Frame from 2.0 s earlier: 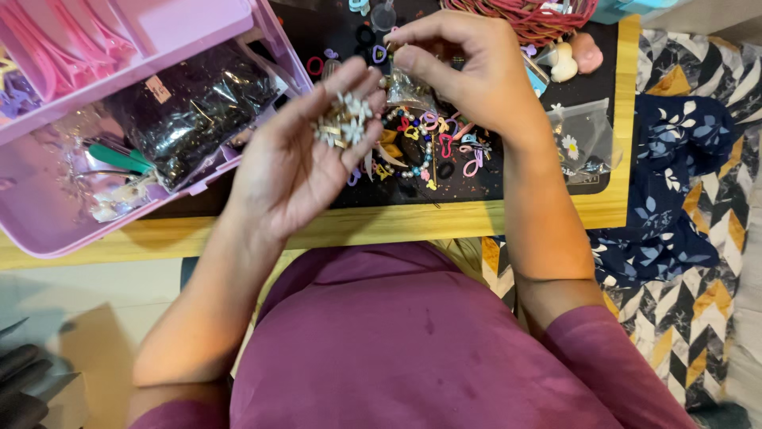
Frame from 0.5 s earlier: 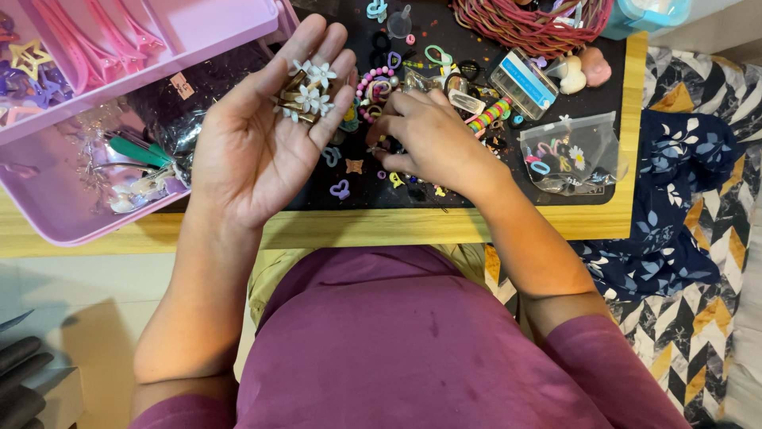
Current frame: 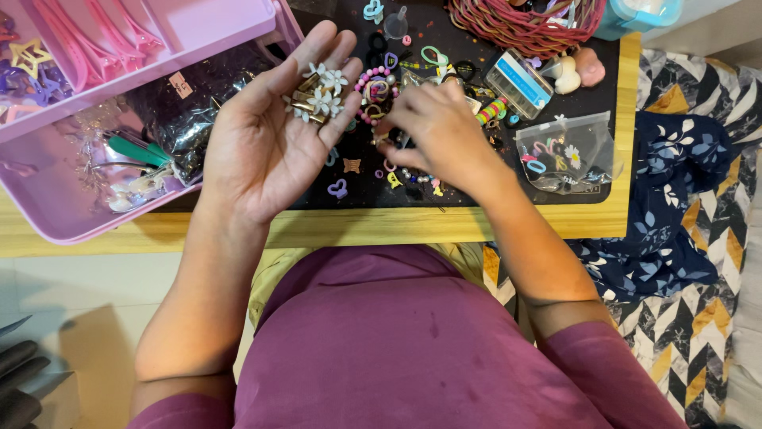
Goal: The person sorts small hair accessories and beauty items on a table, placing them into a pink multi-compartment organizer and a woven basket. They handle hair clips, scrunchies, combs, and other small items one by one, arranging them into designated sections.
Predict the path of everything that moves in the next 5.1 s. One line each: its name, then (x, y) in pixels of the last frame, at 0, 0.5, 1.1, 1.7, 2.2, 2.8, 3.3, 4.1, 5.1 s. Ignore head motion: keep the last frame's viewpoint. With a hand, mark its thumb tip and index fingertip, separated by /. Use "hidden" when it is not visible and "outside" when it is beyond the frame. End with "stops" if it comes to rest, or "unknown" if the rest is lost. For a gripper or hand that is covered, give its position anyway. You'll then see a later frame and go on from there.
bunch of white flower hair clips: (317, 93) (324, 91) (299, 89) (305, 91) (327, 111) (347, 119) (388, 165) (379, 139) hidden
teal and yellow hair clip: hidden hidden (361, 104) (367, 61) (353, 58) (336, 55) stops
small white flower hair clip: hidden hidden hidden hidden hidden (487, 159) (468, 156) hidden hidden
left hand: (284, 62)/(326, 25) (294, 59)/(333, 22) (264, 60)/(301, 17) (273, 61)/(312, 20) (299, 81)/(342, 46) (331, 90)/(368, 60) (387, 138)/(410, 119) (360, 102)/(390, 89) (53, 28)/(62, 53)
right hand: (384, 157)/(385, 130) (375, 74)/(368, 42) (369, 129)/(365, 87) (371, 86)/(376, 37) (437, 82)/(436, 57) (492, 132)/(492, 121) (477, 164)/(482, 151) (418, 121)/(417, 102) (337, 109)/(326, 93)

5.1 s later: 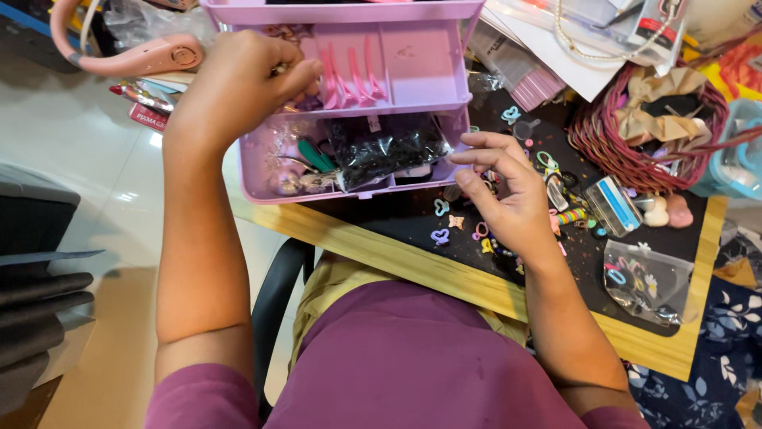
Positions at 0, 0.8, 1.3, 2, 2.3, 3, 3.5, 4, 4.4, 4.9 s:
bunch of white flower hair clips: hidden (300, 100) (282, 84) stops
small clear box with blue label: (613, 206) (613, 206) (613, 206) (613, 206) (613, 206) (613, 206) (617, 199) (670, 217) (631, 230) (626, 200)
rainbow striped clip with pink flower: (588, 212) (588, 212) (588, 212) (588, 212) (588, 212) (588, 212) (588, 212) (588, 212) (587, 210) (573, 186)
left hand: (312, 71)/(301, 84) (295, 46)/(313, 57) (230, 63)/(276, 45) (370, 109)/(366, 89) (458, 242)/(463, 221) (435, 219)/(465, 202) (510, 236)/(536, 213) (486, 206)/(506, 197) (543, 234)/(542, 211) (532, 197)/(527, 188)
right hand: (460, 175)/(456, 161) (398, 124)/(391, 102) (318, 136)/(315, 102) (537, 131)/(536, 115) (555, 198)/(562, 170) (562, 246)/(579, 226) (578, 223)/(611, 195) (623, 243)/(669, 218) (593, 258)/(618, 242) (575, 227)/(595, 212)

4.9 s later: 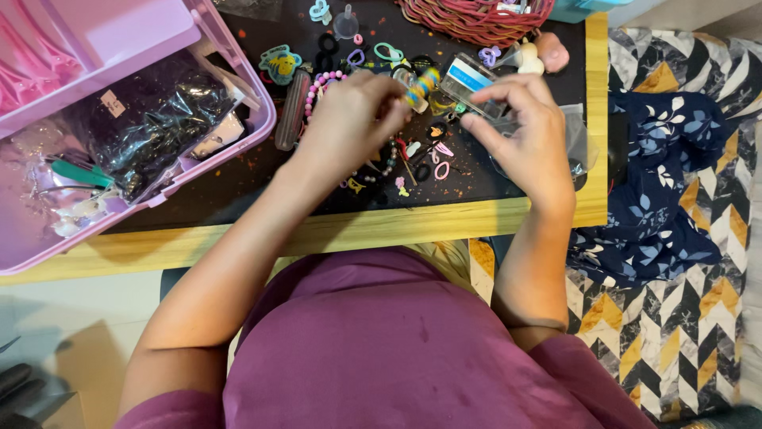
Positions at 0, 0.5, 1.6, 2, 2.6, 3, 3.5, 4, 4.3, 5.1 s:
small clear box with blue label: (474, 86) (490, 90) stops
rainbow striped clip with pink flower: (420, 87) (375, 84) (359, 178) (367, 166) (371, 150) stops
small gold ribbon bow: (369, 131) (369, 131) (398, 85) hidden hidden hidden (417, 114) stops
pink bead bracelet: (325, 95) (325, 95) (325, 95) (325, 95) (330, 92) (337, 94) (344, 96) stops
red woven basket: (474, 12) (474, 12) (474, 12) (474, 12) (474, 12) (474, 12) (474, 12) (474, 12) (474, 12) outside
left hand: (406, 106)/(399, 96) (363, 115)/(366, 63) (333, 190)/(353, 167) (351, 173)/(362, 152) (360, 172)/(348, 117) (345, 159)/(333, 115) (361, 149)/(331, 81) (365, 167)/(362, 145) (384, 119)/(416, 78) (428, 68)/(443, 58)
right hand: (466, 120)/(479, 94) (418, 116)/(417, 99) (398, 102)/(409, 82) (369, 110)/(364, 77) (316, 66)/(306, 45) (303, 84)/(296, 71) (327, 38)/(314, 9) (411, 86)/(402, 67) outside outside

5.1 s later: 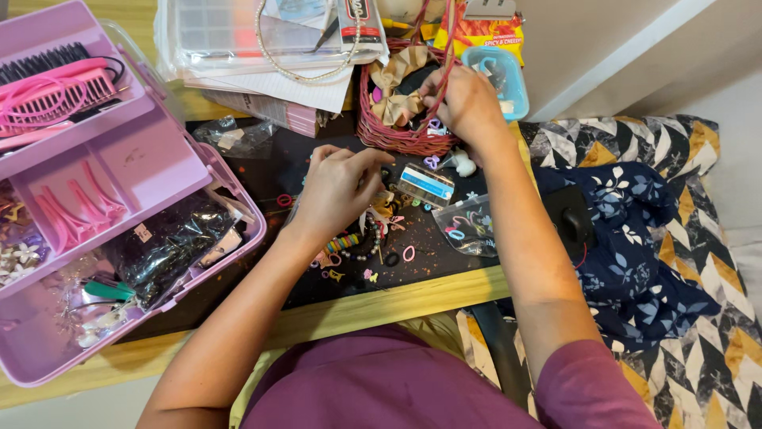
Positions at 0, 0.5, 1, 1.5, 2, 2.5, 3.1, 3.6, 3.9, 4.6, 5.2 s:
small clear plastic funnel: (451, 152) (451, 152) (451, 152) (451, 152) (451, 152) (451, 152) (451, 152) (460, 153) (458, 153) (472, 150) (360, 170)
red woven basket: (408, 102) (410, 105) (411, 102) (406, 120) stops
left hand: (377, 172)/(387, 163) (372, 173)/(381, 165) (365, 179)/(371, 161) (364, 226)/(357, 189) (341, 219)/(336, 194) (350, 227)/(330, 185) (360, 210)/(350, 175) (376, 207)/(374, 196) (373, 209)/(370, 198) (350, 179)/(351, 170) (354, 177)/(351, 166)
right hand: (428, 99)/(430, 90) (446, 73)/(448, 63) (448, 129)/(463, 75) (395, 172)/(382, 166) (292, 156)/(287, 145) (347, 150)/(347, 143) (365, 197)/(365, 186) (456, 152)/(473, 146) (458, 154)/(471, 148) (486, 145)/(485, 146) (370, 171)/(368, 169)

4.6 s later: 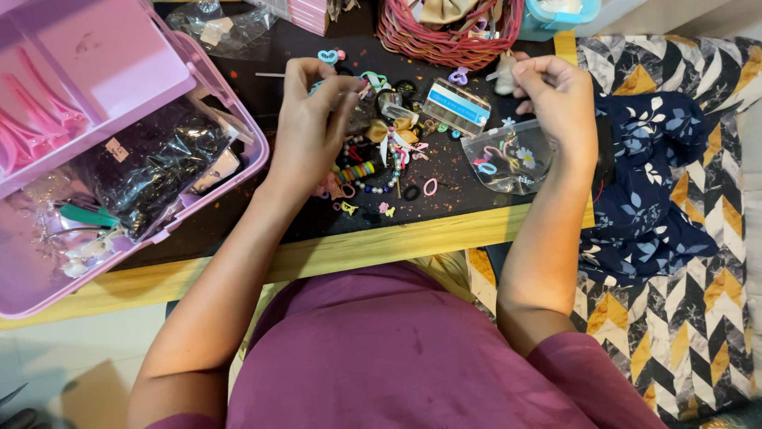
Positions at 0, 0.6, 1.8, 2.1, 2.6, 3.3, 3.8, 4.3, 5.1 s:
small white flower hair clip: (507, 123) (507, 123) hidden hidden (503, 103) (303, 132) (99, 187) outside hidden
small clear plastic funnel: (501, 72) (365, 85) (279, 69) stops
left hand: (353, 97)/(354, 84) (358, 94)/(355, 79) (400, 218)/(404, 176) (404, 209)/(399, 176) (404, 165)/(392, 155) (323, 146)/(318, 120) (174, 170)/(154, 145) (21, 166)/(4, 153) outside
right hand: (518, 67)/(516, 68) (376, 89)/(374, 86) (468, 129)/(481, 98) (488, 124)/(504, 107) (500, 104)/(509, 93) (352, 117)/(361, 107) (234, 137)/(222, 97) (238, 130)/(229, 100) (326, 116)/(324, 98)

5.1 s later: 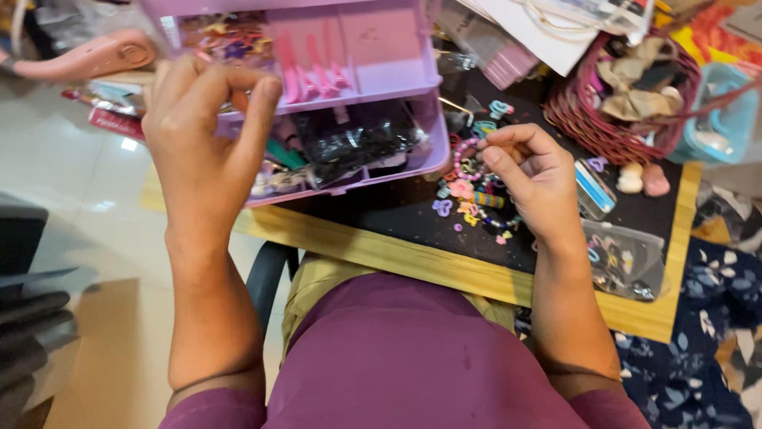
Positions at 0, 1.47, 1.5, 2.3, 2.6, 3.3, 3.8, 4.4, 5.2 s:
large beige fabric bow: (636, 81) (732, 127) (743, 131) (485, 143) (435, 143) (302, 135) (282, 145) (267, 129) (285, 136)
left hand: (270, 84)/(261, 91) (555, 174)/(563, 165) (560, 175)/(568, 162) (451, 149)/(464, 117) (419, 154)/(419, 113) (289, 126)/(283, 109) (249, 135)/(266, 130) (277, 158)/(289, 147) (509, 218)/(517, 194)
right hand: (490, 154)/(494, 140) outside outside (513, 173)/(548, 116) (454, 144)/(460, 127) (339, 126)/(335, 106) (377, 166)/(377, 144) (383, 191)/(383, 151) (502, 206)/(499, 202)

